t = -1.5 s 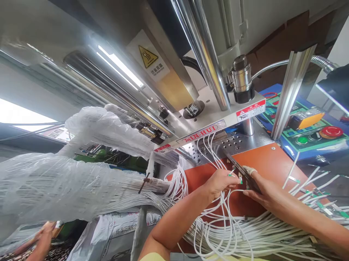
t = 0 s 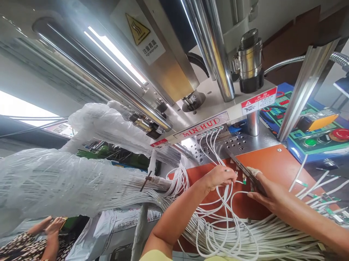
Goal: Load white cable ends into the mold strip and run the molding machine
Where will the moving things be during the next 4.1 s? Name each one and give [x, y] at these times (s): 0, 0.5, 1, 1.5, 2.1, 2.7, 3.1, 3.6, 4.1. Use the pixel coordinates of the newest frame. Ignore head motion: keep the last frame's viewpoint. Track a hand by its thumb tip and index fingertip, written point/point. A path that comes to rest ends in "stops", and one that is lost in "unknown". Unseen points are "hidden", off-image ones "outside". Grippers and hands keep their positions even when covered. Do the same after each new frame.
bunch of white cables with green ends: [227, 200] [227, 199] [228, 199] [227, 191] [224, 195] [225, 191] [225, 192] [227, 196] [227, 197]
left hand: [239, 176]/[233, 181] [240, 178]/[235, 180] [240, 175]/[237, 178] [223, 163]/[226, 165] [218, 168]/[219, 168] [216, 164]/[213, 158] [224, 168]/[223, 171] [230, 170]/[233, 172] [229, 170]/[234, 170]
right hand: [248, 189]/[247, 176] [249, 191]/[246, 178] [248, 189]/[253, 186] [249, 191]/[244, 175] stops

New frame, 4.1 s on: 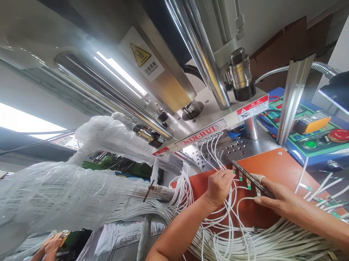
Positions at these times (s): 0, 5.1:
metal mold strip: [254, 180] [275, 198]
bunch of white cables with green ends: [232, 204] [239, 206]
left hand: [232, 176]/[237, 176] [244, 184]/[246, 169]
right hand: [254, 198]/[247, 180] [268, 162]/[268, 159]

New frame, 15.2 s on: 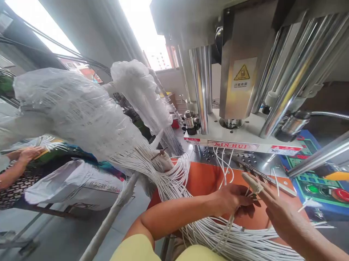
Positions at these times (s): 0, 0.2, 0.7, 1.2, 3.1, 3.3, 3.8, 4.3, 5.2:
metal mold strip: [268, 179] [268, 179] [268, 179] [258, 177] [255, 181] [255, 181] [258, 182] stops
bunch of white cables with green ends: [233, 216] [234, 213] [226, 204] [227, 206] hidden [232, 200] [233, 204] [233, 203] [232, 201]
left hand: [262, 204]/[258, 208] [267, 197]/[261, 200] [248, 189]/[246, 193] [254, 195]/[249, 195] unknown
right hand: [268, 207]/[246, 179] [275, 204]/[259, 172] [306, 235]/[290, 223] [273, 189]/[267, 187] [252, 196]/[253, 191] [252, 196]/[254, 191] stops

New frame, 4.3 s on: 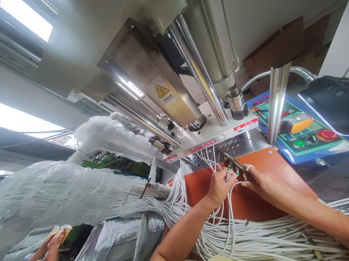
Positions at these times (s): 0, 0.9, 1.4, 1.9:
left hand: [236, 177]/[237, 178] [233, 173]/[236, 171] [230, 173]/[234, 171] [225, 168]/[229, 165]

